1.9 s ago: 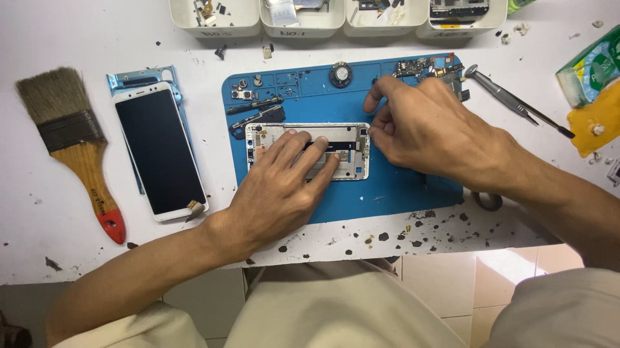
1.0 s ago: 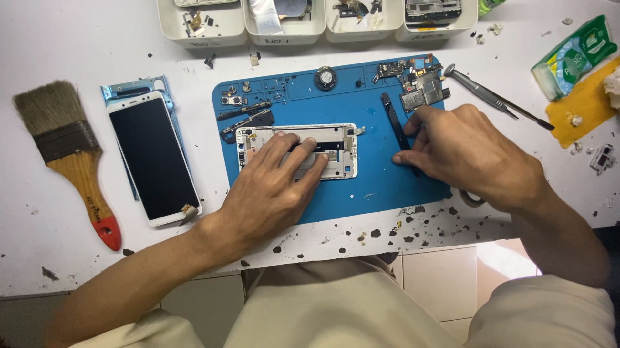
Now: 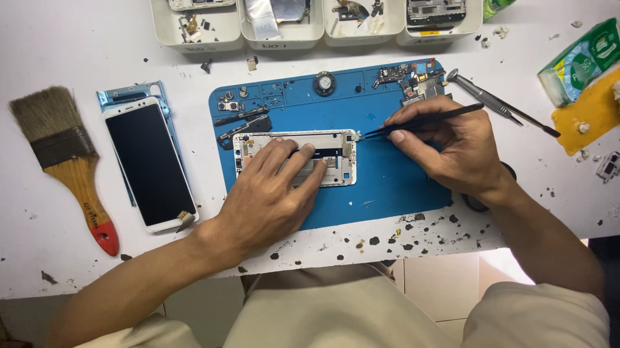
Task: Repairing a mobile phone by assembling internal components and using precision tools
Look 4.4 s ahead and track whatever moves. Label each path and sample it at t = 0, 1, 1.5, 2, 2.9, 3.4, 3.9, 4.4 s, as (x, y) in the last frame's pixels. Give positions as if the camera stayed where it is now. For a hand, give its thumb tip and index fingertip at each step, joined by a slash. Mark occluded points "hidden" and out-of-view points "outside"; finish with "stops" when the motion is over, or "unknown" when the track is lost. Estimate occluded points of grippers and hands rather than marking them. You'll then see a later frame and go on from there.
black precision tweezers: (423, 120) (433, 124) (421, 139) (429, 117) (452, 104) (448, 104) (443, 106) (443, 127)
left hand: (315, 182)/(323, 162) (328, 176)/(321, 161) (329, 177)/(317, 166) (353, 166)/(351, 143) (341, 145)/(358, 146) (344, 151)/(338, 146) (343, 148)/(341, 138) (345, 163)/(346, 151)
right hand: (393, 138)/(397, 118) (404, 140)/(406, 123) (393, 151)/(390, 141) (404, 131)/(399, 122) (445, 110)/(438, 95) (442, 114)/(434, 100) (436, 116)/(431, 100) (429, 137)/(424, 124)

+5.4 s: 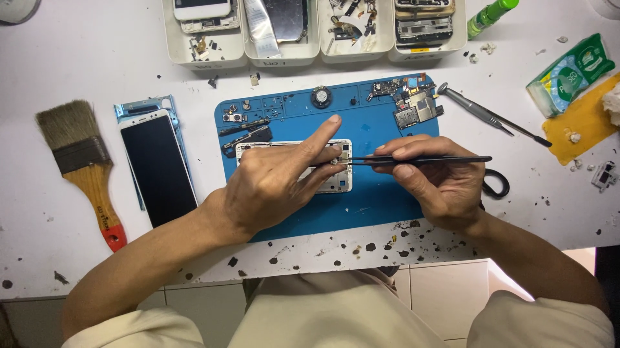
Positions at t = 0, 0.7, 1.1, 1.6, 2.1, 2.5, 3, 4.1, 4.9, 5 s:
black precision tweezers: (419, 159) (414, 170) (417, 157) (417, 156) (403, 172) (405, 170) (408, 165) (409, 136) (405, 164) (410, 159)
left hand: (340, 166)/(334, 128) (339, 170)/(339, 137) (350, 175)/(351, 146) (318, 202)/(317, 164) (319, 192)/(316, 163) (318, 192)/(316, 164) (318, 192)/(315, 163) (317, 192)/(314, 167) (348, 195)/(349, 149) (349, 194)/(347, 147)
right hand: (397, 169)/(395, 155) (385, 179)/(365, 155) (383, 165)/(369, 160) (385, 160)/(374, 147) (374, 166)/(364, 156) (374, 165)/(366, 155) (377, 163)/(368, 152) (376, 143)/(370, 136) (375, 162)/(370, 149) (380, 159)/(375, 147)

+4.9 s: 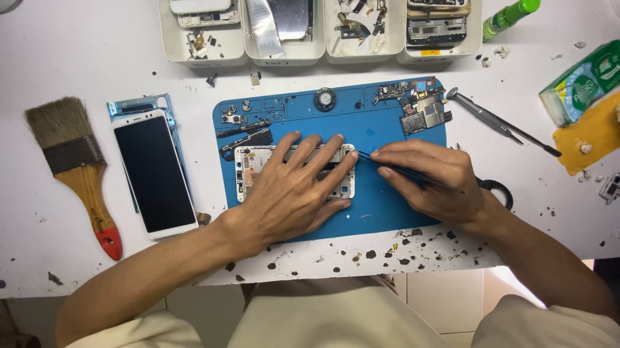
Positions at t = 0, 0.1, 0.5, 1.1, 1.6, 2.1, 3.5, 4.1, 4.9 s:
black precision tweezers: (412, 174) (417, 169) (417, 172) (413, 173) (415, 178) (412, 177) (391, 168) (391, 162) (408, 142)
left hand: (351, 202)/(353, 155) (351, 201)/(351, 153) (351, 201)/(351, 154) (342, 201)/(338, 150) stops
right hand: (380, 171)/(376, 157) (386, 168)/(380, 155) (384, 171)/(379, 161) (382, 172)/(377, 160) (383, 170)/(379, 165) (387, 171)/(376, 163) (369, 165)/(361, 160) (368, 158)/(363, 154) (374, 149)/(369, 143)

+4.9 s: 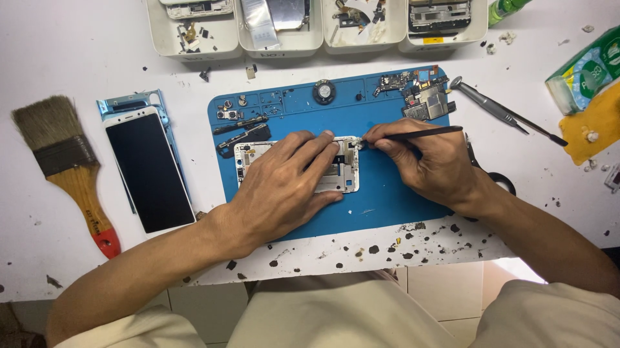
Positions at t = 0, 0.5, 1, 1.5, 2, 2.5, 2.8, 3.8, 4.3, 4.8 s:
black precision tweezers: (412, 135) (410, 146) (447, 98) (423, 115) (424, 113) (428, 112) (455, 104) (428, 134) (439, 143) (418, 172)
small white cotton wad: (357, 144) (356, 144) (374, 135) (361, 139) (364, 138) (365, 137) (371, 133) stops
tiny white cotton tuft: hidden hidden hidden hidden hidden hidden hidden hidden (364, 150) (357, 169)
left hand: (341, 197)/(336, 146) (342, 196)/(336, 146) (342, 196)/(337, 145) (342, 197)/(336, 144) (343, 197)/(336, 144) (342, 197)/(337, 145) (343, 198)/(336, 141) (318, 199)/(309, 148) stops
right hand: (377, 143)/(372, 137) (377, 152)/(373, 146) (409, 116)/(399, 116) (386, 125)/(379, 124) (388, 126)/(379, 125) (392, 126)/(387, 121) (415, 116)/(405, 115) (394, 143)/(386, 125) (403, 157)/(391, 144) (387, 181)/(380, 169)

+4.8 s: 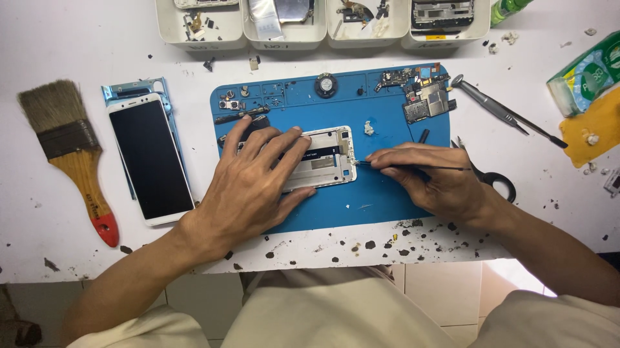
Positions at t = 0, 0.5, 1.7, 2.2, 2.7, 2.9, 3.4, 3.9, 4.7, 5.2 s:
black precision tweezers: (415, 166) (414, 139) (410, 137) (412, 137) (413, 135) (409, 143) (414, 136) (418, 135) stops
tiny white cotton tuft: (355, 162) (356, 169) (354, 169) (353, 164) (354, 161) (355, 176) (355, 161) (356, 166) (353, 157) (356, 145)
left hand: (317, 189)/(308, 139) (316, 188)/(309, 142) (317, 189)/(308, 139) (317, 190)/(310, 141) (317, 189)/(308, 140) (317, 189)/(309, 141) (317, 189)/(308, 140) (317, 190)/(308, 139) (339, 209)/(345, 167) (335, 202)/(344, 167)
right hand: (384, 175)/(377, 163) (386, 155)/(381, 150) (381, 156)/(381, 146) (384, 157)/(382, 144) (382, 152)/(381, 142) (380, 162)/(380, 153) (384, 153)/(383, 142) (388, 153)/(389, 144) (386, 149)/(384, 138) (388, 143)/(387, 133)

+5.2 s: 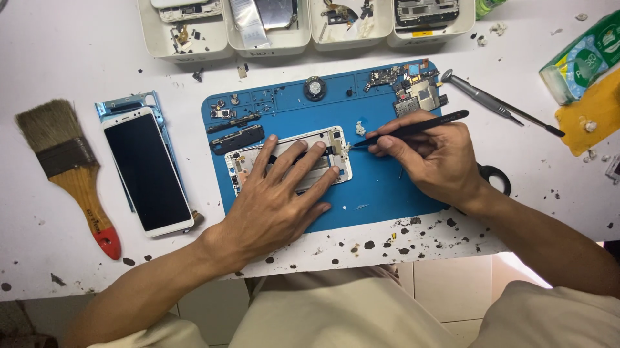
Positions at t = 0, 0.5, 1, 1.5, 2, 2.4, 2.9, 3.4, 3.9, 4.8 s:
black precision tweezers: (410, 130) (412, 125) (413, 124) (423, 134) (440, 130) (435, 123) (419, 119) (436, 110) (420, 125) (446, 102)
small white cotton wad: (360, 128) (360, 128) (360, 128) (360, 128) (360, 128) (360, 128) (358, 129) (362, 141) (354, 154) hidden
left hand: (331, 204)/(337, 170) (331, 203)/(336, 170) (330, 204)/(336, 169) (329, 204)/(335, 169) (329, 205)/(335, 170) (329, 204)/(335, 170) (329, 203)/(335, 170) (338, 173)/(340, 154) (349, 160)/(352, 157) (334, 154)/(335, 142)
right hand: (380, 143)/(378, 133) (384, 139)/(383, 129) (386, 138)/(382, 125) (391, 146)/(394, 132) (406, 139)/(411, 122) (400, 132)/(400, 114) (388, 134)/(380, 114) (409, 121)/(399, 115) (404, 135)/(394, 126) (435, 109)/(422, 101)

